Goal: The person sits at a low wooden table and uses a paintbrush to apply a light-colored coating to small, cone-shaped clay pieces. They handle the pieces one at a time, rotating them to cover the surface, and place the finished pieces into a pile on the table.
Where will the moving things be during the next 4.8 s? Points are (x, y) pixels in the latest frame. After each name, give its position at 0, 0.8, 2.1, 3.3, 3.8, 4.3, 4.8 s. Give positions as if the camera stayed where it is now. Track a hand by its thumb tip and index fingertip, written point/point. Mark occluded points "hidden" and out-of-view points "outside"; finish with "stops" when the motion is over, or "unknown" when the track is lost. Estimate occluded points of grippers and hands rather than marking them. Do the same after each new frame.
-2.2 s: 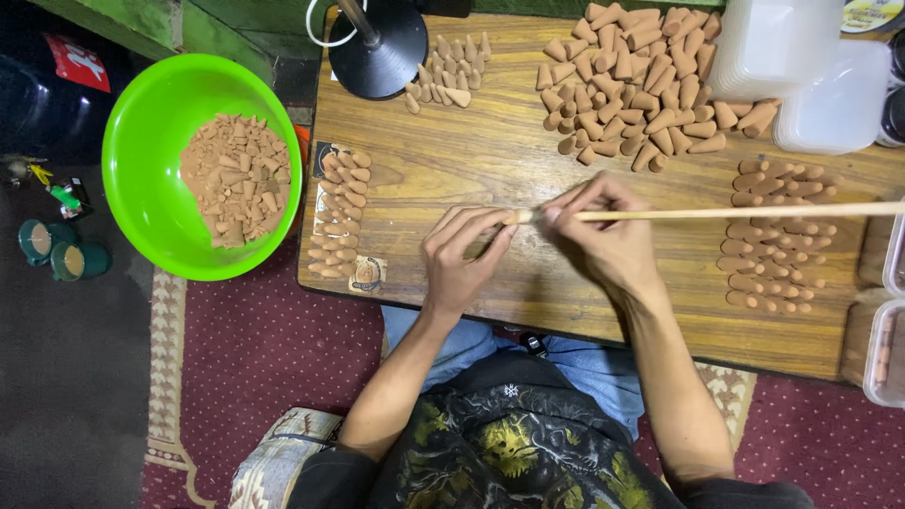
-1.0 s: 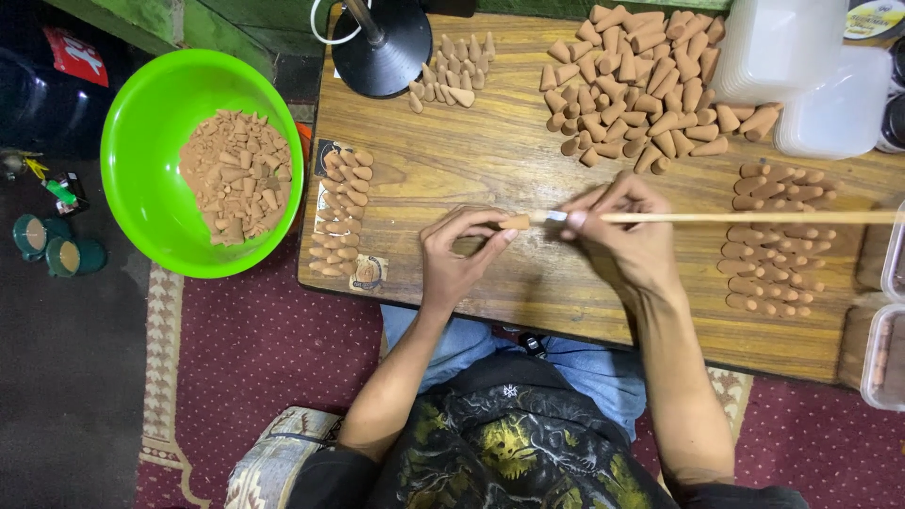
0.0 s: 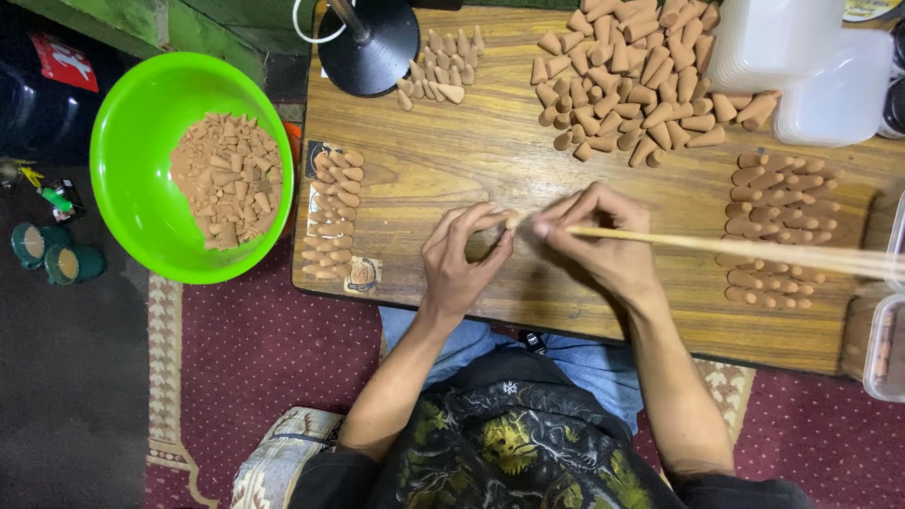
long wooden paintbrush: (714, 246) (717, 219) (716, 222) (715, 199) (714, 199) (713, 215) (715, 224)
left hand: (504, 227)/(492, 209) (509, 226)/(510, 218) (499, 230)/(491, 219) (514, 229)/(511, 207) (506, 222)/(510, 213) (500, 224)/(508, 211) (494, 216)/(499, 207)
right hand: (528, 235)/(553, 233) (553, 210)/(578, 207) (539, 232)/(570, 226) (548, 212)/(571, 212) (553, 205)/(575, 208) (554, 209)/(577, 203) (556, 214)/(584, 209)

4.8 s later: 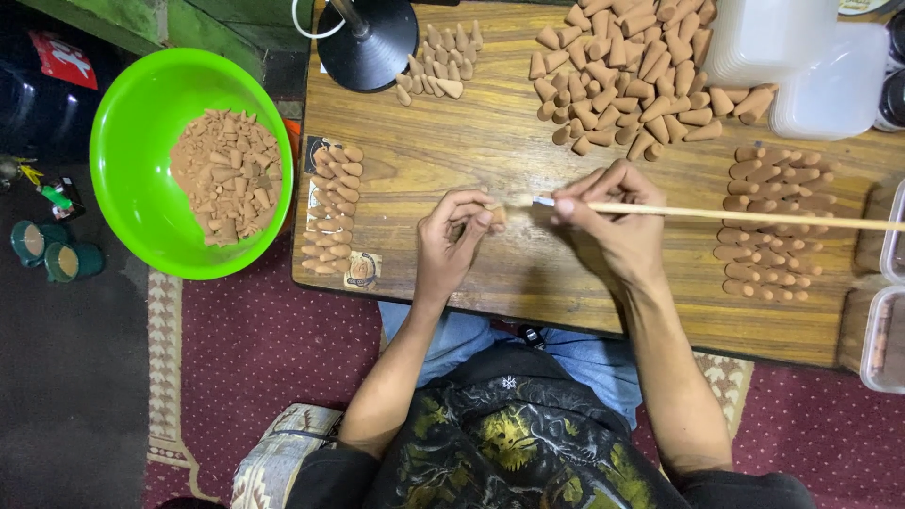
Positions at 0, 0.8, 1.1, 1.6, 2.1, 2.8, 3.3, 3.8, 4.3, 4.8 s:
long wooden paintbrush: (711, 213) (709, 213) (707, 217) (710, 217) (709, 218) (709, 202) (714, 210) (682, 206) (633, 141) (550, 197)
small clay cone: (495, 213) (500, 211) (501, 215) (504, 214) (499, 208) (506, 214) (503, 213) (495, 224) (453, 215) (512, 241)
left hand: (491, 209)/(496, 201) (506, 218)/(498, 205) (506, 220)/(508, 210) (509, 220)/(505, 210) (495, 212)/(498, 199) (498, 218)/(496, 187) (495, 219)/(494, 208) (490, 223)/(493, 209) (447, 218)/(447, 204) (508, 250)/(496, 219)
right hand: (553, 207)/(581, 201) (554, 196)/(579, 193) (536, 213)/(559, 209) (536, 209)/(560, 203) (539, 206)/(566, 199) (528, 216)/(551, 208) (552, 200)/(581, 196) (545, 230)/(575, 221) (569, 251)/(598, 196) (589, 256)/(611, 239)

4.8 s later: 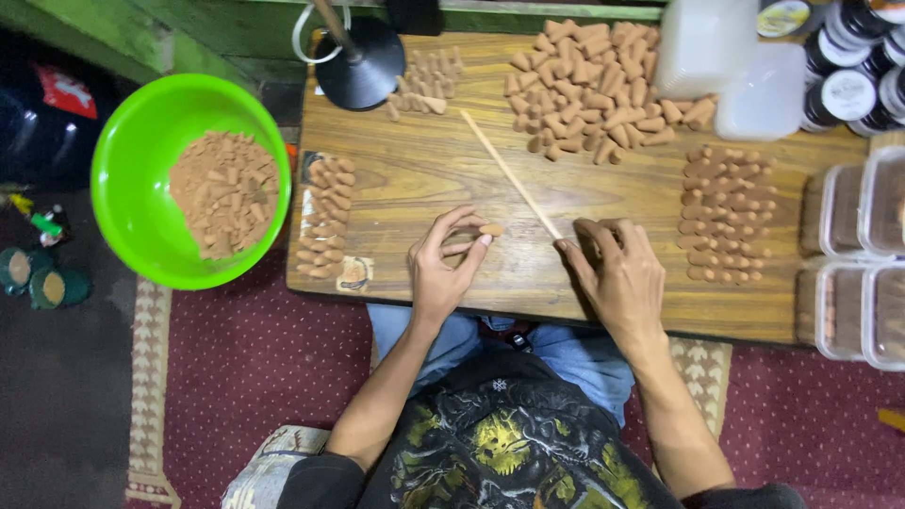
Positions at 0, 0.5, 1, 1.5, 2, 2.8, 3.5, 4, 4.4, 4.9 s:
small clay cone: (491, 229) (642, 247) (689, 254) (684, 257) (681, 263) (681, 263) hidden hidden hidden hidden
small clay cone: hidden hidden hidden hidden hidden hidden hidden hidden (576, 152) (532, 177)
left hand: (488, 238)/(475, 210) (640, 252)/(645, 236) (683, 255)/(690, 231) (671, 261)/(686, 237) (671, 266)/(677, 238) (667, 264)/(683, 231) (538, 180)/(520, 209) (525, 149)/(528, 133) (543, 160)/(542, 139) (541, 194)/(529, 161)
right hand: (562, 244)/(581, 228) (705, 266)/(712, 266) (727, 263)/(736, 265) (709, 259)/(730, 254) (706, 262)/(733, 252) (705, 272)/(752, 252) (587, 188)/(592, 186) (572, 156)/(577, 143) (575, 161)/(585, 149) (563, 180)/(562, 175)

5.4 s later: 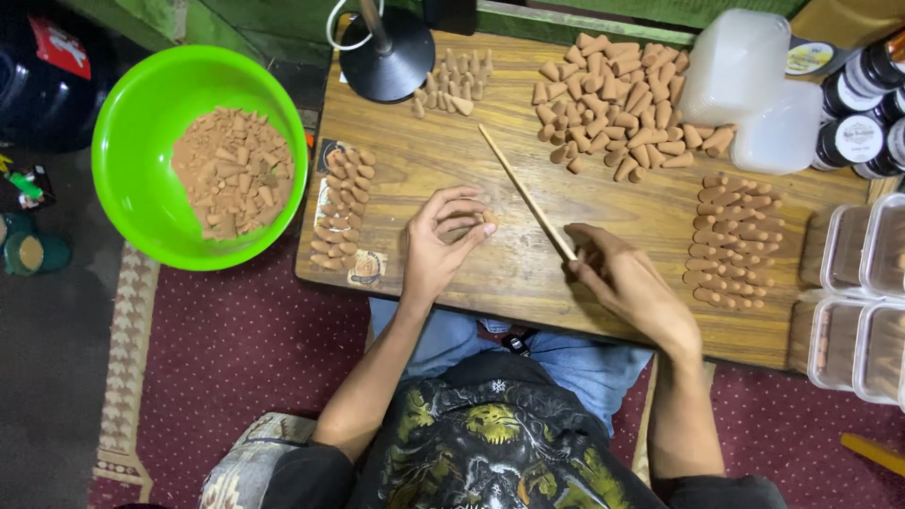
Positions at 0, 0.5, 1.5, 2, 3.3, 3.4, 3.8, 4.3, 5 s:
long wooden paintbrush: (534, 206) (697, 175) (684, 185) (706, 189) (687, 186) (681, 180) (709, 214) (711, 245) (709, 237)
small clay cone: (488, 219) (501, 234) (512, 239) (507, 238) (513, 236) (512, 235) (522, 239) stops
left hand: (496, 226)/(475, 191) (499, 243)/(498, 206) (514, 252)/(504, 209) (505, 247)/(500, 205) (511, 243)/(512, 211) (511, 243)/(515, 210) (521, 244)/(517, 206) (519, 243)/(520, 219) (518, 244)/(516, 209)
right hand: (569, 279)/(562, 241) (571, 226)/(597, 200) (547, 228)/(555, 215) (558, 217)/(568, 209) (560, 219)/(570, 210) (550, 222)/(561, 211) (558, 224)/(571, 221) (554, 237)/(564, 238) (554, 232)/(558, 234)

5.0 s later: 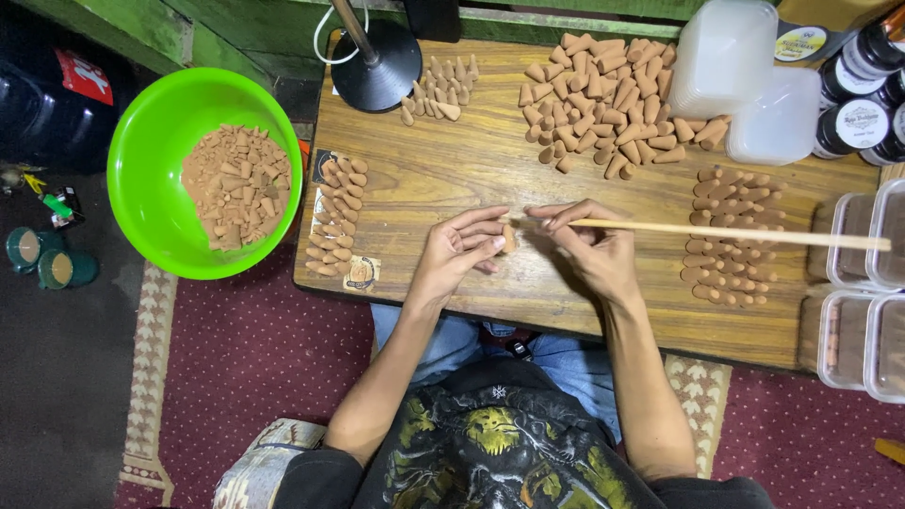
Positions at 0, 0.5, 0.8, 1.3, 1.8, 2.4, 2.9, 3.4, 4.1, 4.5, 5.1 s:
long wooden paintbrush: (699, 230) (699, 224) (704, 220) (702, 207) (688, 197) (682, 195) (706, 219) (679, 205) (669, 207) (681, 207) (694, 211)
left hand: (505, 243)/(504, 208) (507, 244)/(504, 210) (508, 251)/(496, 203) (500, 240)/(498, 208) (499, 245)/(498, 214) (503, 236)/(500, 219) (499, 230)/(506, 224) (490, 230)/(487, 220) (491, 226)/(490, 221) (495, 231)/(493, 212) (496, 221)/(500, 209)
right hand: (539, 230)/(543, 232) (540, 229)/(546, 230) (537, 224)/(544, 226) (540, 229)/(548, 227) (536, 233)/(540, 228) (544, 217)/(554, 208) (565, 207)/(576, 201) (548, 222)/(559, 216) (553, 226)/(565, 219) (566, 214)/(575, 209) (569, 205)/(579, 201)

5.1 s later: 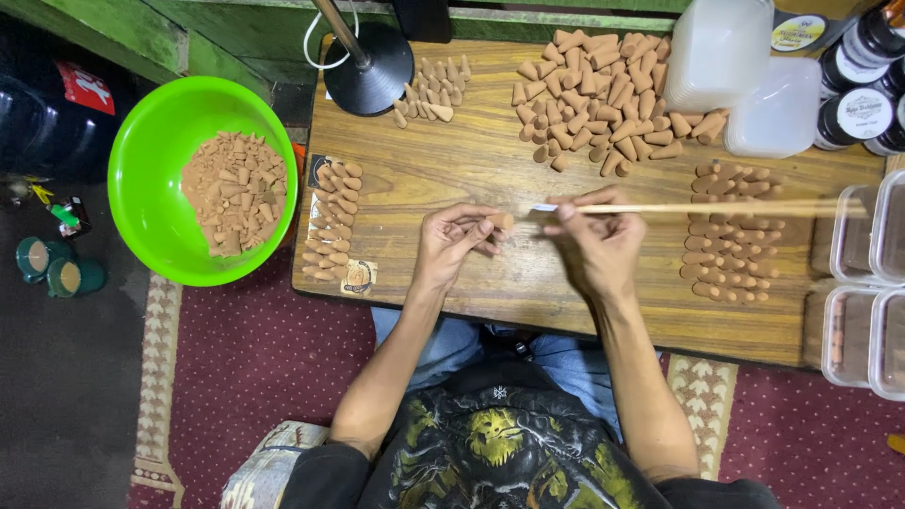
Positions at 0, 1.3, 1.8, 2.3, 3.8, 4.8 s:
long wooden paintbrush: (690, 208) (663, 190) (672, 186) (675, 197) (685, 205) (688, 208)
left hand: (490, 223)/(495, 210) (499, 231)/(494, 212) (507, 242)/(510, 218) (494, 228)/(507, 208) (498, 231)/(502, 215) (488, 226)/(496, 215)
right hand: (563, 205)/(573, 201) (543, 210)/(554, 206) (558, 208)/(569, 202) (550, 208)/(561, 197) (563, 206)/(562, 191) (577, 201)/(572, 197)

